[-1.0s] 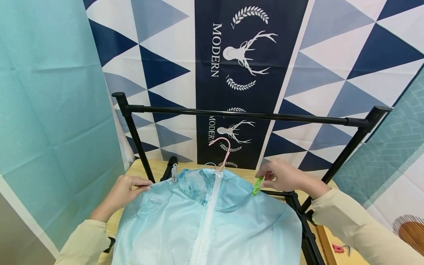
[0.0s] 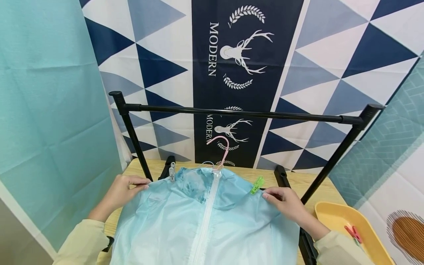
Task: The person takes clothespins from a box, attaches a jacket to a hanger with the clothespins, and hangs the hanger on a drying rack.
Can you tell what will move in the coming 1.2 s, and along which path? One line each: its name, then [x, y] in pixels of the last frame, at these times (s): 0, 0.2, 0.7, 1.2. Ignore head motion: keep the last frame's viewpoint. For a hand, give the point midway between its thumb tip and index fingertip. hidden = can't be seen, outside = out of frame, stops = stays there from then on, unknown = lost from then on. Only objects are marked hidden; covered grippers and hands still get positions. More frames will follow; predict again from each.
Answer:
light blue jacket: [207, 223] [208, 222] [214, 208] hidden
pink hanger: [223, 162] [223, 160] [252, 131] hidden
green clothespin: [257, 185] [259, 182] [286, 163] hidden
gray clothespin: [172, 172] [172, 169] [186, 137] hidden
left hand: [156, 185] [155, 182] [136, 177] unknown
right hand: [269, 195] [272, 192] [294, 174] unknown

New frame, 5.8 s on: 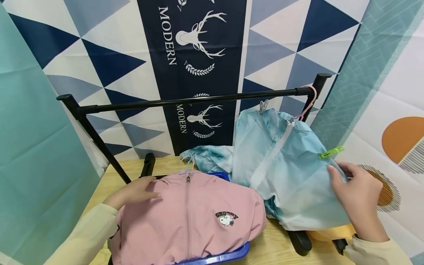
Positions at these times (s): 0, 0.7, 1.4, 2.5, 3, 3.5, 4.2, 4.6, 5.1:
pink Snoopy jacket: [189, 219] [189, 219] [189, 219] [182, 215] [182, 214] [180, 213] [178, 213] [175, 211] [176, 206]
light blue hanger: [189, 168] [189, 168] [189, 168] [187, 165] [187, 158] [186, 155] [187, 152] [189, 147] [195, 143]
left hand: [166, 187] [141, 191] [137, 187] [136, 191] [135, 185] [135, 185] [133, 185] [129, 180] [128, 185]
right hand: [342, 165] [287, 157] [242, 172] [235, 190] [236, 192] [236, 192] [234, 182] [237, 174] [243, 167]

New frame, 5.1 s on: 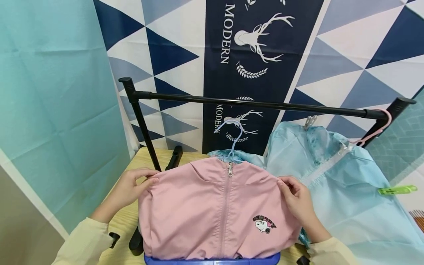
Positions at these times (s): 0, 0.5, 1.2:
left hand: [167, 177] [166, 176] [163, 167]
right hand: [283, 181] [283, 188] [277, 192]

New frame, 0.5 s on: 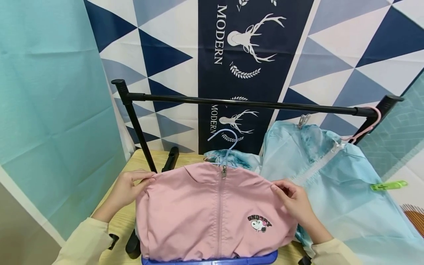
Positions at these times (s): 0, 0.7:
left hand: [161, 178] [158, 169]

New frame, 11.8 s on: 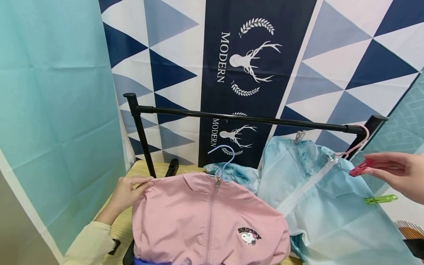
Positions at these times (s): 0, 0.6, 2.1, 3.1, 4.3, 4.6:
light blue hanger: [225, 164] [226, 165] [224, 149] [228, 163] [232, 161] [232, 160]
red clothespin: [360, 169] [314, 169] [210, 175] [181, 173] stops
right hand: [367, 163] [323, 167] [219, 170] [188, 167] [200, 171] [220, 185]

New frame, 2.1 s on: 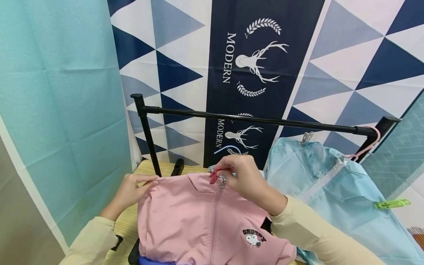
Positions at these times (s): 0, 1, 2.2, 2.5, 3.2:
light blue hanger: [229, 149] [233, 163] [237, 162] [237, 161] [232, 167]
red clothespin: [215, 176] [186, 173] stops
right hand: [224, 171] [193, 167] [205, 172] [225, 186] [271, 193]

